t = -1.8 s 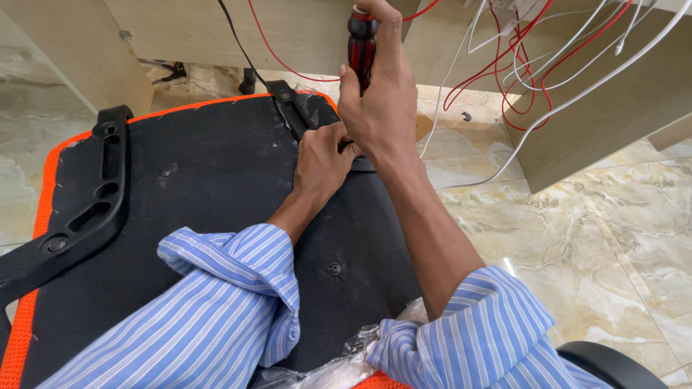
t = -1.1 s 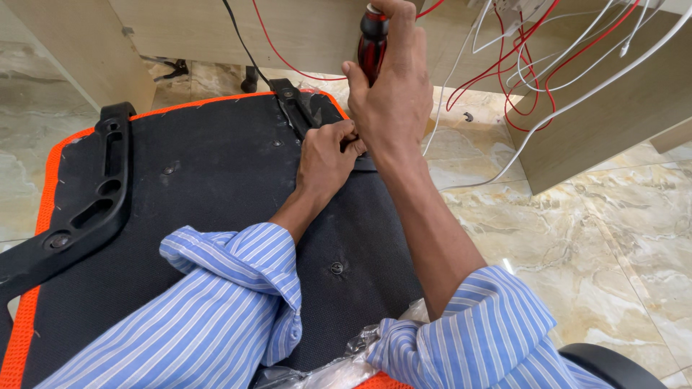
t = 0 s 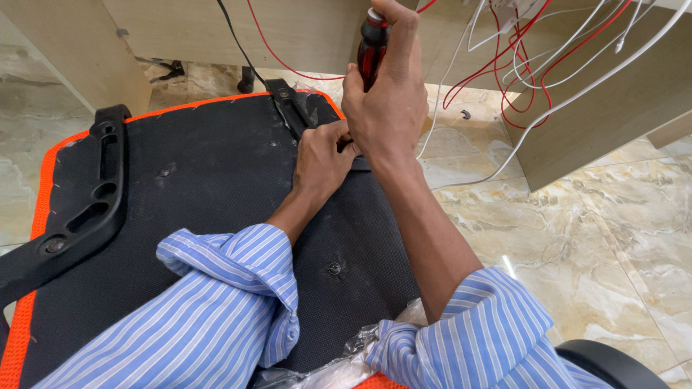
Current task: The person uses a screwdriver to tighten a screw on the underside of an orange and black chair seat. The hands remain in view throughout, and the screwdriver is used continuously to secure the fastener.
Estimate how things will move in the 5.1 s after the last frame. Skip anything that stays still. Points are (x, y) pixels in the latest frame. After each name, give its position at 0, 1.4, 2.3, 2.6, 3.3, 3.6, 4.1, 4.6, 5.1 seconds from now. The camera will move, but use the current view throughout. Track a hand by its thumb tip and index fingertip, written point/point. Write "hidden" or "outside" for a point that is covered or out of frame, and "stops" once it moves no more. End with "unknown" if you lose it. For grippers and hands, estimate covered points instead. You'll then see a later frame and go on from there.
red and black screwdriver: (369, 65) (368, 66) (371, 65) (370, 65) (387, 71) (374, 69) (372, 66) stops
left hand: (368, 142)/(359, 138) (356, 141)/(349, 143) (364, 140)/(357, 133) (364, 139)/(358, 130) (366, 136)/(360, 124) (364, 137)/(362, 132) (364, 138)/(360, 131) (364, 135)/(367, 125) (369, 144)/(363, 136)
right hand: (357, 64)/(384, 10) (361, 75)/(385, 5) (350, 71)/(384, 8) (352, 71)/(386, 9) (365, 75)/(408, 15) (357, 74)/(389, 15) (353, 76)/(388, 1) (351, 73)/outside (348, 67)/outside

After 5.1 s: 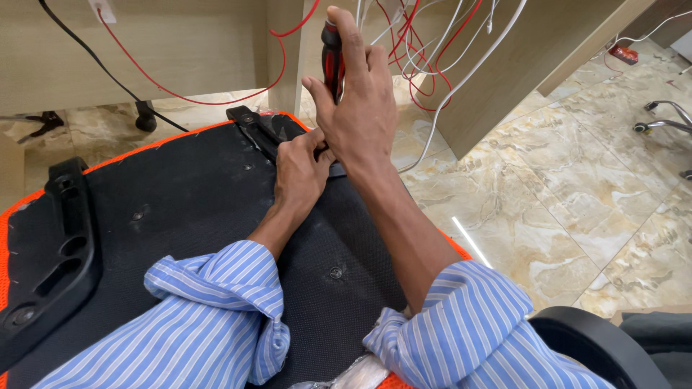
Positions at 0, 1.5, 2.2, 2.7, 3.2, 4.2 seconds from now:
red and black screwdriver: (332, 73) (346, 78) (347, 77) (350, 82) (349, 82) (321, 69)
right hand: (307, 81)/(339, 7) (333, 90)/(367, 31) (335, 90)/(371, 38) (335, 88)/(370, 41) (335, 87)/(369, 42) (315, 84)/(321, 10)

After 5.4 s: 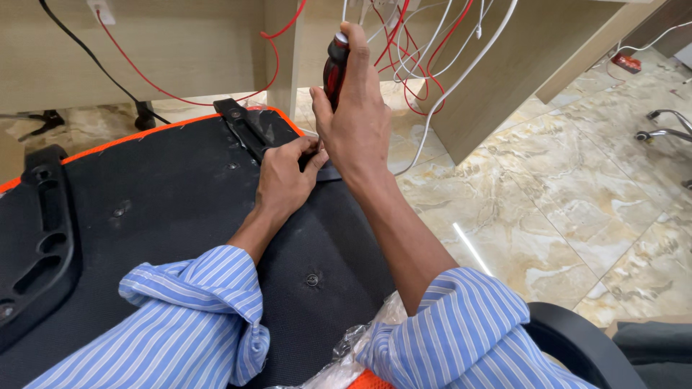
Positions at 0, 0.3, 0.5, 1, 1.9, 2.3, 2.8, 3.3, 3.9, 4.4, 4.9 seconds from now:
red and black screwdriver: (333, 82) (328, 87) (328, 90) (327, 90) (306, 82) (310, 76) (317, 76) (319, 76) (320, 75) (323, 80) (311, 77)
right hand: (316, 90)/(352, 26) (310, 94)/(346, 28) (307, 95)/(347, 30) (307, 95)/(342, 34) (294, 93)/(303, 24) (288, 84)/(308, 20) (295, 84)/(323, 27) (312, 87)/(330, 24) (305, 82)/(333, 28) (316, 89)/(338, 30) (303, 85)/(318, 26)

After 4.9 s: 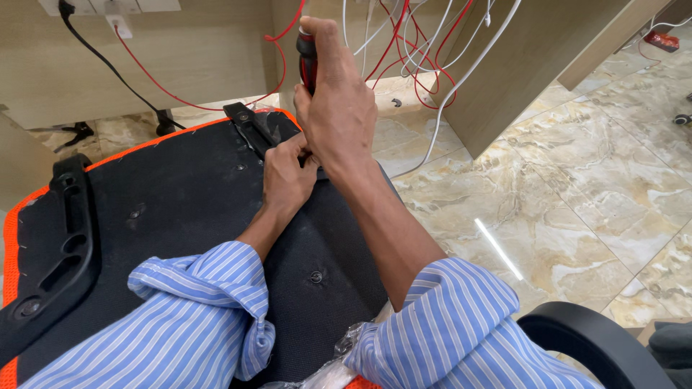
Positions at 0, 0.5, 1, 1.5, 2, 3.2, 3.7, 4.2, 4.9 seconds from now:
right hand: (301, 85)/(312, 24) (297, 77)/(309, 22) (307, 75)/(319, 30) (295, 73)/(311, 41) (312, 75)/(326, 56) (295, 75)/(319, 15) (312, 71)/(334, 24) (298, 75)/(313, 32) (295, 72)/(311, 28)

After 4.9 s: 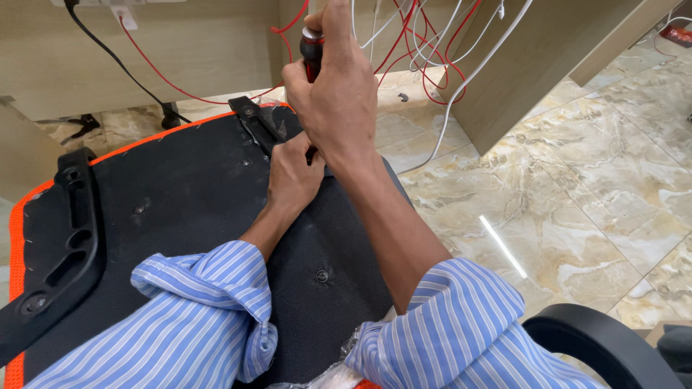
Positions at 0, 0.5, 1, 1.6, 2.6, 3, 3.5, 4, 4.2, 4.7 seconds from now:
red and black screwdriver: (311, 69) (330, 61) (314, 67) (309, 69) (316, 66) (317, 71) (330, 71) (309, 74) (303, 71) (289, 71)
right hand: (301, 62)/(318, 15) (312, 50)/(340, 18) (283, 55)/(318, 17) (291, 58)/(314, 51) (300, 65)/(317, 33) (300, 85)/(313, 28) (312, 78)/(330, 17) (284, 86)/(302, 20) (278, 83)/(298, 18) (278, 85)/(274, 9)

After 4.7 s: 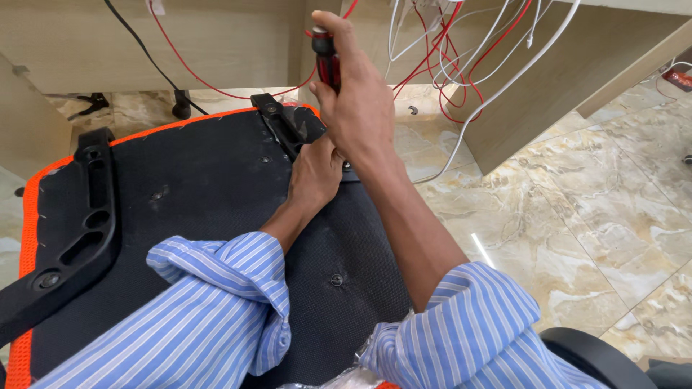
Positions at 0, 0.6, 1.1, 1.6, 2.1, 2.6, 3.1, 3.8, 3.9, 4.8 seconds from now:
red and black screwdriver: (329, 73) (355, 74) (353, 73) (358, 70) (359, 71) (361, 68) (373, 73) (360, 71) stops
left hand: (343, 145)/(340, 141) (356, 143)/(348, 136) (345, 137)/(349, 125) (349, 138)/(351, 134) (355, 141)/(351, 135) (356, 140)/(351, 133) (357, 145)/(349, 131) (359, 147)/(347, 140) (359, 144)/(349, 137) (356, 141)/(353, 130)
right hand: (314, 86)/(326, 15) (329, 73)/(366, 26) (334, 73)/(365, 28) (329, 66)/(378, 31) (335, 62)/(375, 37) (350, 63)/(365, 31) (349, 67)/(391, 46) (339, 58)/(361, 47) (337, 58)/(361, 42) (338, 66)/(361, 34)

